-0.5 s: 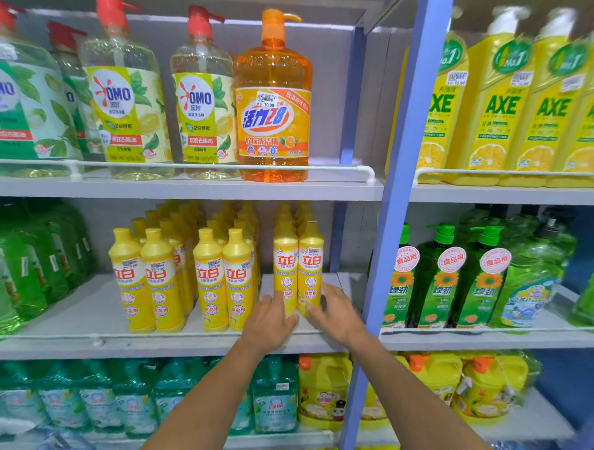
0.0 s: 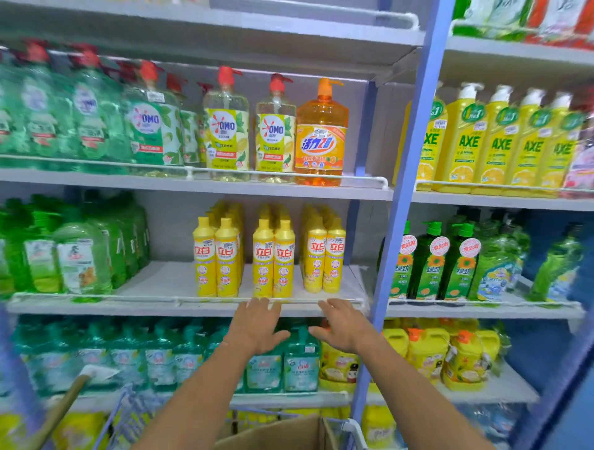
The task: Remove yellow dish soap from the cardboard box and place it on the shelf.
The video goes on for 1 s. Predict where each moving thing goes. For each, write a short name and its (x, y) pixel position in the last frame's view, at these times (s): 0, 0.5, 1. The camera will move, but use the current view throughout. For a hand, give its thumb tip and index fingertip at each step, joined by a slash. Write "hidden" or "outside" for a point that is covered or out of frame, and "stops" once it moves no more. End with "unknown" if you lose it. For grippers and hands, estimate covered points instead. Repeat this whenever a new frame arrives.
left hand: (289, 330)/(276, 302) (265, 264)/(256, 243) (271, 237)/(265, 222)
right hand: (310, 326)/(321, 298) (282, 265)/(293, 243) (278, 238)/(285, 222)

